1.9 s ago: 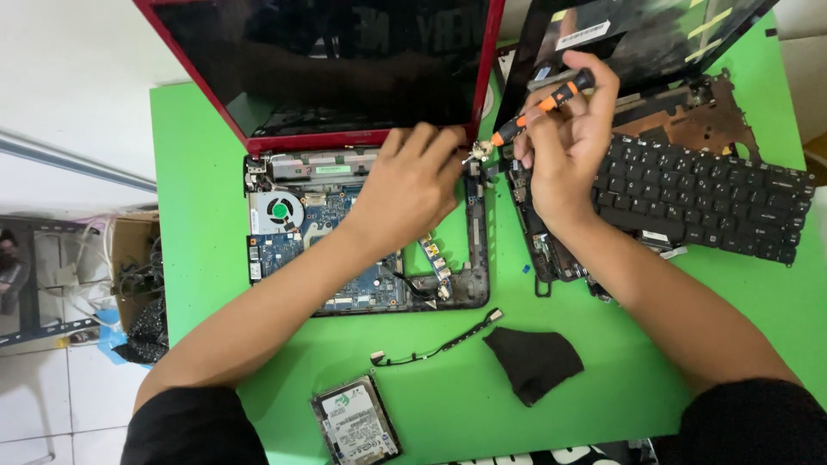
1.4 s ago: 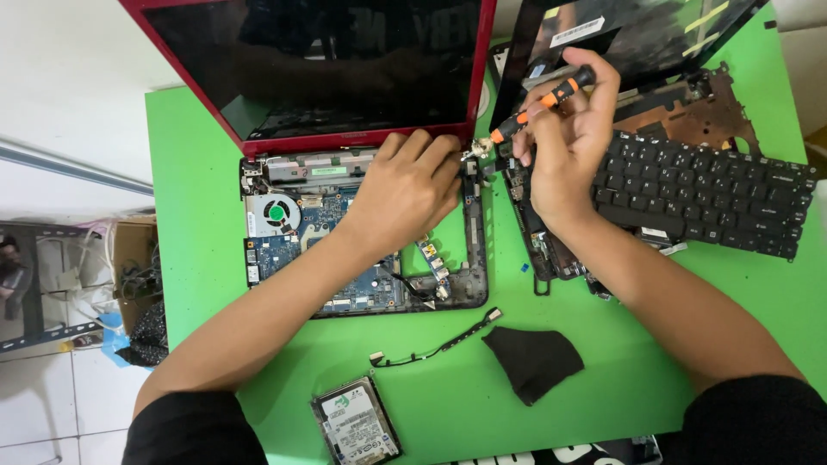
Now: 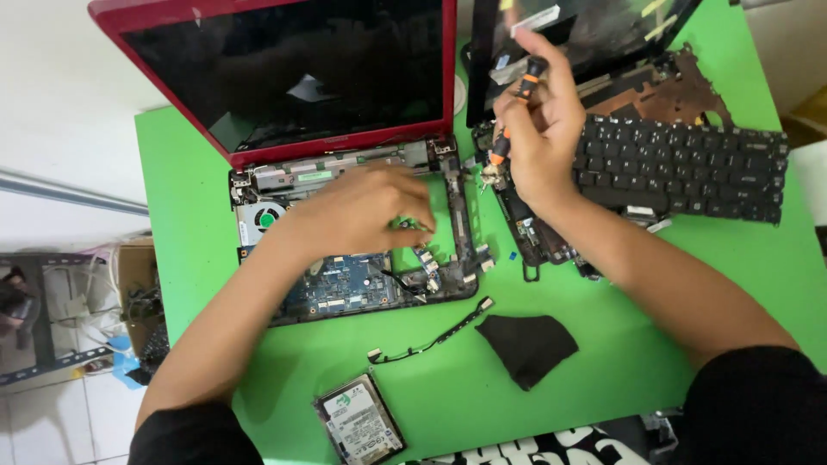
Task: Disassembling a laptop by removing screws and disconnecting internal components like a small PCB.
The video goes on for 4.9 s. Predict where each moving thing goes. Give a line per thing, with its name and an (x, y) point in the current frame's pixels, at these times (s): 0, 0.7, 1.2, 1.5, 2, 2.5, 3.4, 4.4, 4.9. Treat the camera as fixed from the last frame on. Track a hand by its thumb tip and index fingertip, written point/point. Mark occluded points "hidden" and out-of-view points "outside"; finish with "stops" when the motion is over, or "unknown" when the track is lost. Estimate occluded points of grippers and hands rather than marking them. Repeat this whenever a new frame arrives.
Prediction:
orange and black screwdriver: (513, 119) (534, 171) (497, 193) stops
small blue port circuit board with ribbon cable: (425, 258) (414, 202) (378, 183) (386, 188) (409, 216) (414, 213) (380, 201) (395, 225) (397, 241)
black cloth: (527, 347) (527, 347) (527, 347) (540, 329) (510, 242) (433, 240) (429, 242) (460, 239) (460, 249)
left hand: (428, 244)/(427, 239) (404, 223)/(411, 211) (366, 202)/(378, 189) (388, 227)/(381, 191) (408, 238)/(407, 212) (403, 234)/(404, 198) (400, 232)/(401, 204) (405, 237)/(401, 235) (419, 244)/(391, 200)
right hand: (513, 95)/(517, 38) (529, 190)/(527, 122) (488, 373)/(475, 329) (525, 345)/(519, 322) (506, 224)/(489, 204) (417, 236)/(418, 221) (444, 229)/(410, 215) (420, 230)/(417, 221) (427, 239)/(420, 234)

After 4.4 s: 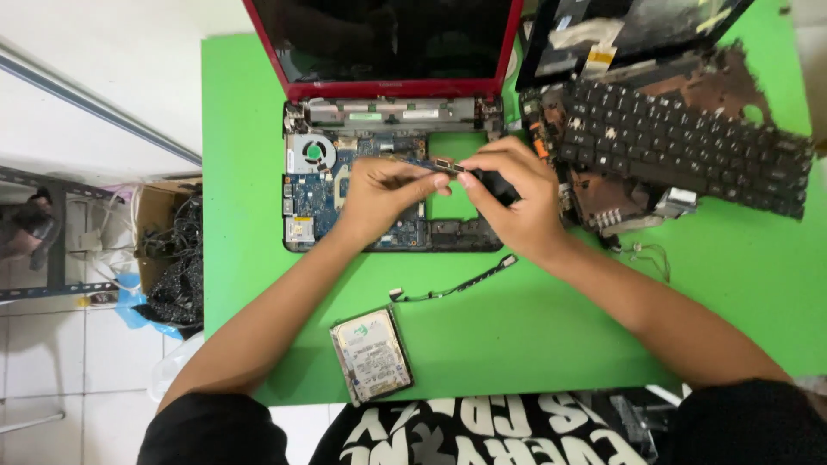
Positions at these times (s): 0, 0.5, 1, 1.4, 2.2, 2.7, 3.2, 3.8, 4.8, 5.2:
small blue port circuit board with ribbon cable: (439, 167) (438, 183) (448, 195) (448, 187) (447, 177) (447, 181) (451, 178) (441, 185) (445, 180) (445, 178)
black cloth: (498, 187) (497, 198) (501, 202) (492, 199) (495, 185) (493, 192) (500, 183) (480, 200) (496, 192) (496, 191)
left hand: (445, 182)/(442, 180) (457, 190)/(440, 142) (408, 196)/(440, 198) (444, 202)/(454, 195) (441, 195)/(448, 179) (442, 198)/(449, 182) (442, 198)/(448, 184) (440, 200)/(448, 185) (439, 195)/(449, 182) (438, 193)/(448, 180)
right hand: (462, 173)/(461, 164) (467, 183)/(460, 179) (490, 183)/(477, 180) (483, 183)/(467, 170) (480, 167)/(476, 159) (470, 177)/(467, 170) (480, 166)/(477, 159) (457, 187)/(453, 179) (471, 177)/(471, 168) (472, 176)/(470, 167)

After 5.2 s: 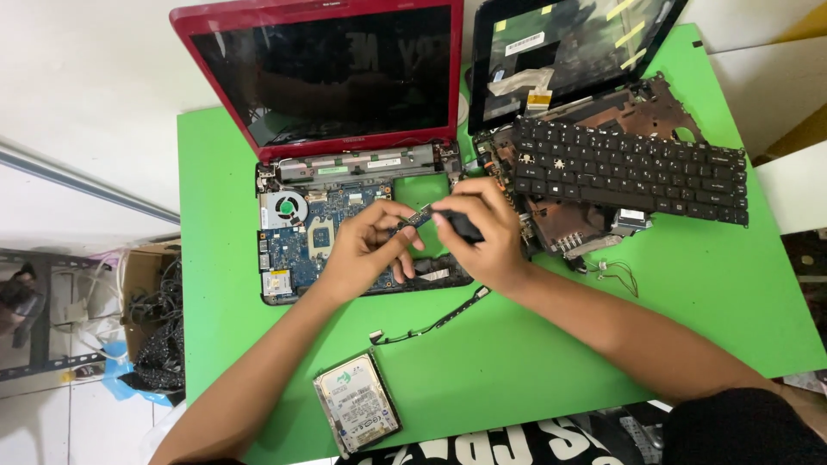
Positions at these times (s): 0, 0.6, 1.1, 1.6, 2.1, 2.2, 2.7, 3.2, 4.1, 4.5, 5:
black cloth: (463, 226) (451, 234) (455, 233) (453, 235) (448, 235) (450, 229) (454, 227) (442, 233) (435, 235) (437, 240) (444, 231)
right hand: (439, 214)/(436, 206) (425, 225)/(424, 219) (432, 217)/(428, 215) (427, 223)/(421, 223) (427, 226)/(424, 218) (430, 218)/(432, 211) (433, 214)/(436, 210) (421, 226)/(421, 221) (420, 228)/(417, 221) (419, 233)/(416, 226) (423, 221)/(426, 213)

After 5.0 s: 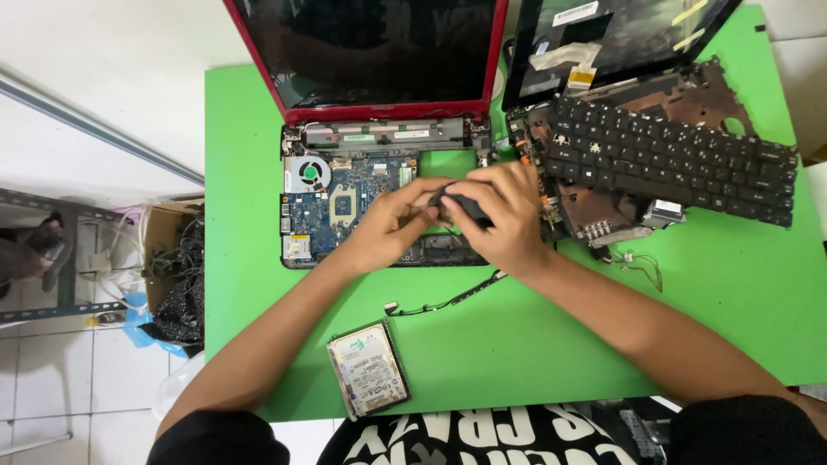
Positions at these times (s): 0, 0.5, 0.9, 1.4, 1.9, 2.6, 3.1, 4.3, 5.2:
small blue port circuit board with ribbon cable: (439, 196) (444, 190) (443, 183) (440, 177) (444, 174) (449, 174) (454, 179) (440, 176) (417, 175)
black cloth: (468, 208) (477, 203) (483, 196) (484, 199) (491, 193) (486, 204) (489, 205) (480, 208) (472, 214)
left hand: (432, 216)/(457, 186) (431, 212)/(457, 183) (426, 205)/(448, 174) (412, 191)/(432, 169) (411, 192)/(429, 167) (416, 194)/(433, 169) (419, 200)/(437, 178) (448, 219)/(436, 174) (429, 198)/(427, 194)
right hand: (447, 196)/(450, 187) (455, 188)/(458, 183) (461, 180)/(464, 175) (461, 183)/(461, 180) (471, 177)/(471, 168) (461, 185)/(459, 185) (460, 187)/(459, 183) (457, 194)/(448, 174) (450, 199)/(444, 190)

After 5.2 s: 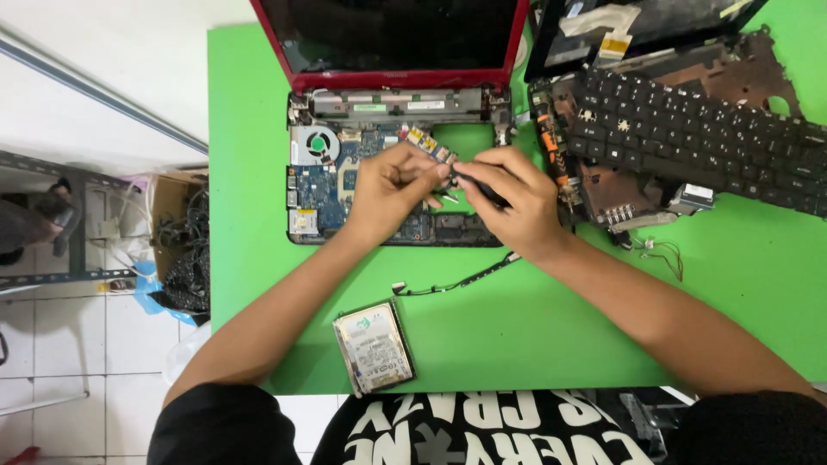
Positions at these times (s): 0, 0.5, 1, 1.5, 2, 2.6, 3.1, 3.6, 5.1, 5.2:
small blue port circuit board with ribbon cable: (430, 147) (431, 151) (429, 152) (430, 148) (435, 149) (432, 145) (435, 148) (436, 151) (447, 161) (447, 162)
left hand: (442, 173)/(440, 168) (444, 171)/(440, 168) (441, 169)/(436, 169) (440, 168)/(437, 170) (446, 173)/(444, 175) (443, 170)/(441, 172) (440, 172)/(439, 174) (443, 176)/(442, 179) (456, 185)/(450, 186) (457, 187)/(451, 187)

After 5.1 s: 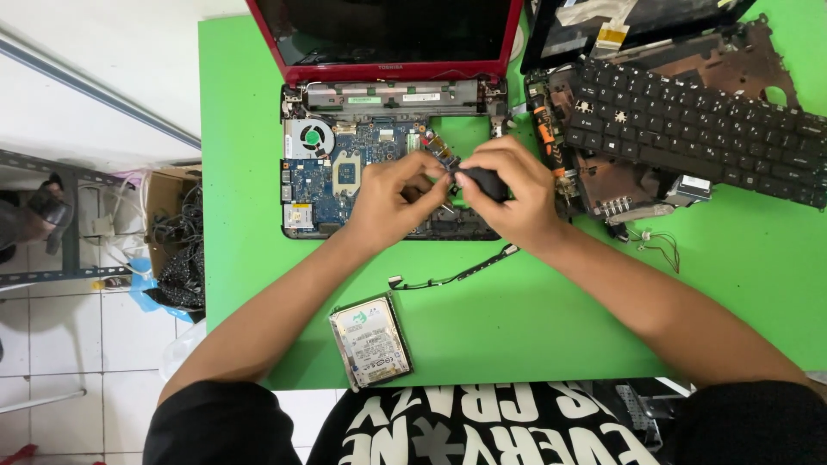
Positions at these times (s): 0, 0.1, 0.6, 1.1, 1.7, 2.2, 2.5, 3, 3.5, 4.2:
black cloth: (486, 183) (486, 182) (485, 183) (490, 177) (472, 186) (472, 175) (482, 166) (478, 184) (472, 170) (463, 163)

